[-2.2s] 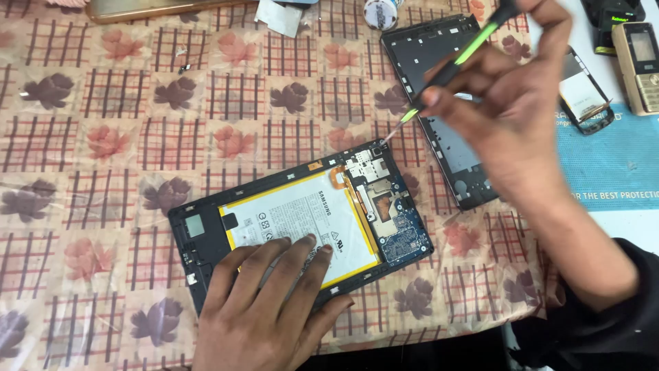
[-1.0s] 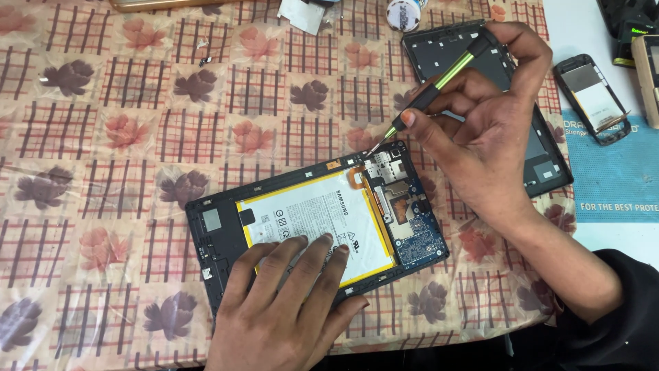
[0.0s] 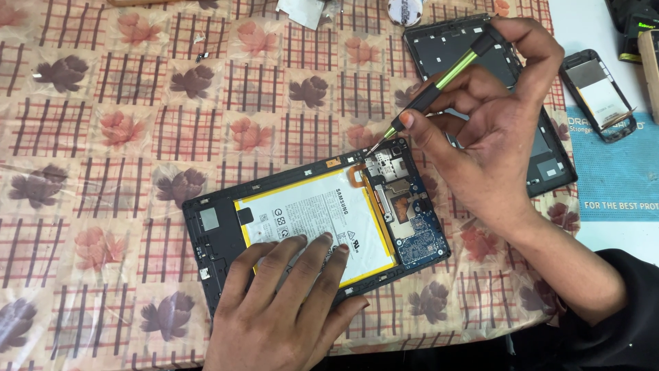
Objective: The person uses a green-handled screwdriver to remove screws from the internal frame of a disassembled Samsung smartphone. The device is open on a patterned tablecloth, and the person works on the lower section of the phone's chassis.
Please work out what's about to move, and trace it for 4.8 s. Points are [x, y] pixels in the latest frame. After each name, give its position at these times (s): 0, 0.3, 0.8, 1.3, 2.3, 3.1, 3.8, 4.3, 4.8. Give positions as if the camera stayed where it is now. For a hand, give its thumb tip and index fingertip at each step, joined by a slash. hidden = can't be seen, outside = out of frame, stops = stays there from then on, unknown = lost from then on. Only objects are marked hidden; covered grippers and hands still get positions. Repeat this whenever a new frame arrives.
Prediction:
green and black screwdriver: [431, 90] [433, 89] [432, 91] [405, 129] [401, 133] [410, 124] [412, 121] [399, 131] [404, 135]
right hand: [414, 106]/[498, 46] [416, 106]/[498, 45] [415, 109]/[501, 48] [397, 141]/[459, 91] [400, 144]/[442, 101] [399, 139]/[465, 95] [399, 139]/[469, 88] [394, 149]/[441, 96] [388, 148]/[456, 104]

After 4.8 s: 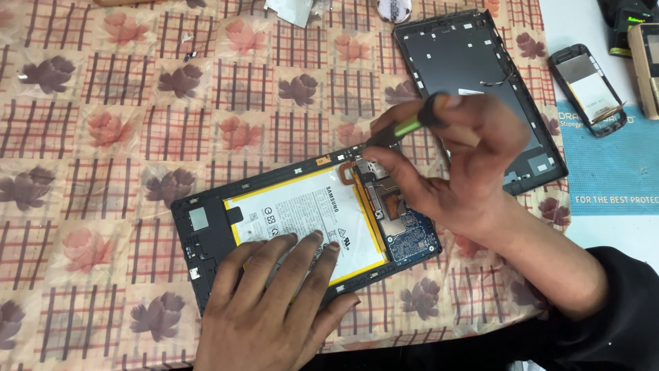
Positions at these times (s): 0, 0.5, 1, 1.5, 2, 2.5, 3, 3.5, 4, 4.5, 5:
green and black screwdriver: [397, 130] [407, 112] [444, 89] [544, 48] [529, 54] [519, 69] [410, 146] [400, 181] [391, 175] [391, 179] [429, 223]
open Samsung device with white battery: [306, 225] [306, 225] [306, 225] [302, 227] [221, 180] [284, 180] [280, 179] [304, 188] [313, 188] [314, 193] [314, 193]
black plastic internal cover strip: [207, 245] [207, 245] [207, 245] [214, 263] [184, 272] [349, 243] [350, 243] [355, 264] [362, 263] stops
left hand: [349, 302]/[325, 253] [349, 305]/[324, 256] [317, 318]/[318, 264] [302, 311]/[273, 237] [158, 255]/[129, 216] [313, 304]/[294, 259] [325, 306]/[303, 256] [308, 308]/[303, 269] [318, 303]/[323, 265] [321, 301]/[321, 268] [325, 304]/[319, 268]
right hand: [382, 144]/[448, 98] [391, 137]/[467, 71] [435, 104]/[539, 8] [556, 55]/outside [536, 69]/outside [507, 90]/outside [405, 166]/[461, 71] [401, 197]/[424, 106] [395, 188]/[388, 98] [393, 196]/[389, 102] [405, 235]/[408, 172]

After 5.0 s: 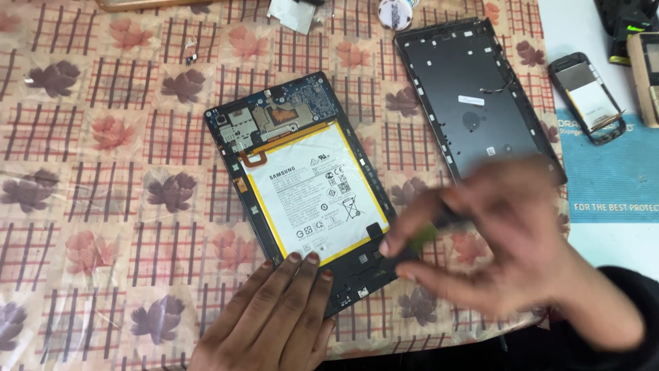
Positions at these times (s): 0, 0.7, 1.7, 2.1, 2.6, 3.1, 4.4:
green and black screwdriver: [427, 229] [442, 348] [420, 337] [429, 331] [427, 334] [439, 334] [395, 322]
black plastic internal cover strip: [358, 269] [358, 269] [358, 269] [358, 269] [358, 269] [358, 269] [359, 283]
left hand: [325, 309]/[319, 274] [341, 333]/[319, 266] [339, 329]/[318, 269] [331, 326]/[317, 268] [330, 329]/[319, 273] [329, 331]/[332, 257] [331, 321]/[323, 275]
right hand: [403, 241]/[406, 178] [429, 310]/[437, 281] [422, 318]/[429, 294] [424, 322]/[430, 297] [427, 326]/[431, 302] [437, 323]/[438, 299] [402, 341]/[408, 329]

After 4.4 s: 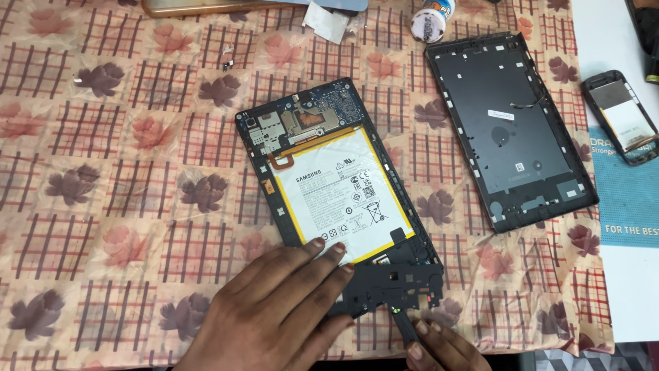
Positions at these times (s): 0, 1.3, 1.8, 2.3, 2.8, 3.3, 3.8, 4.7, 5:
green and black screwdriver: [408, 332] [474, 304] [488, 318] [477, 329] [492, 326] [473, 342] [491, 325] [506, 324] [502, 326]
black plastic internal cover strip: [376, 288] [339, 211] [343, 208] [345, 207] [345, 208] [348, 210] [351, 209] [355, 212] [355, 213]
left hand: [346, 324]/[340, 277] [291, 267]/[295, 227] [291, 266]/[295, 225] [293, 267]/[297, 226] [293, 270]/[297, 228] [299, 268]/[301, 229] [302, 270]/[302, 231] [307, 271]/[305, 232] [308, 273]/[306, 233]
right hand: [414, 352]/[421, 339] [491, 346]/[483, 315] [532, 352]/[500, 324] [518, 366]/[496, 336] [534, 369]/[511, 335] outside/[491, 352] [538, 364]/[512, 338] [581, 366]/[537, 340] outside/[532, 348]

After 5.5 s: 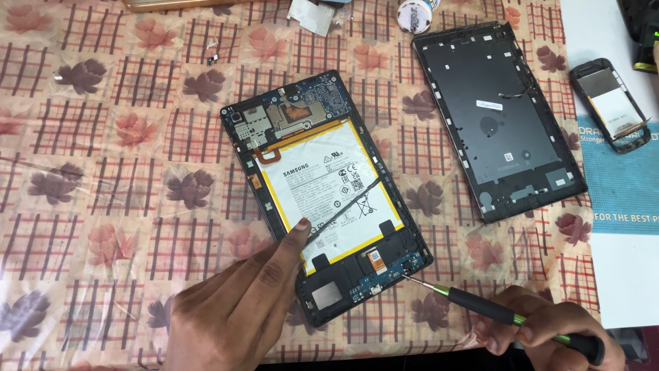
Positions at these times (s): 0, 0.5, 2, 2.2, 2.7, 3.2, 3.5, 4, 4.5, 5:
green and black screwdriver: [494, 311] [526, 304] [516, 307] [519, 314] [504, 301] [505, 292] [500, 290] [517, 307] [517, 309] [572, 324]
black plastic internal cover strip: [341, 211] [349, 231] [368, 268] [367, 268] [368, 266] [368, 265] [367, 264] [373, 262] stops
left hand: [294, 267]/[294, 226] [300, 276]/[309, 239] [331, 324]/[335, 296] [338, 321]/[337, 294] [340, 322]/[333, 293] [337, 316]/[341, 286] [334, 309]/[346, 282] [343, 311]/[351, 286] [350, 304]/[360, 277] [358, 303]/[363, 284]
right hand: [559, 365]/[527, 328] [609, 337]/[561, 321] [597, 344]/[551, 325] [582, 359]/[555, 329] [565, 344]/[536, 309] [569, 329]/[531, 303] [557, 322]/[525, 301] [547, 364]/[546, 322] [544, 360]/[538, 318] [585, 334]/[585, 313]

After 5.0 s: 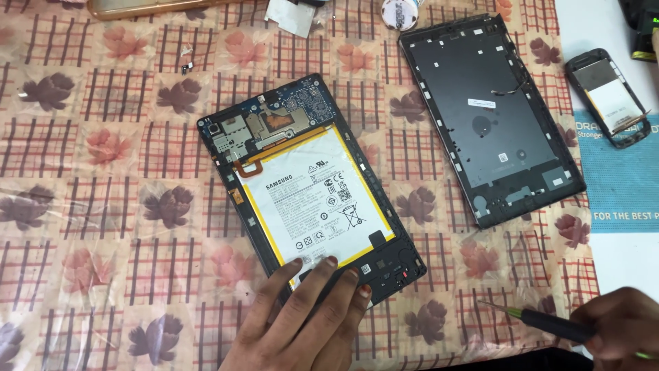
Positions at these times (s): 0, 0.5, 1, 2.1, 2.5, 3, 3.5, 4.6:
green and black screwdriver: [568, 330] [549, 291] [571, 162] [577, 82] [473, 160] [460, 170] stops
right hand: [582, 340]/[582, 319] [540, 303]/[533, 271] [530, 207]/[522, 192] [555, 105]/outside [466, 178]/[524, 88] [451, 188]/[499, 109] [452, 188]/[501, 109] [453, 186]/[507, 106]

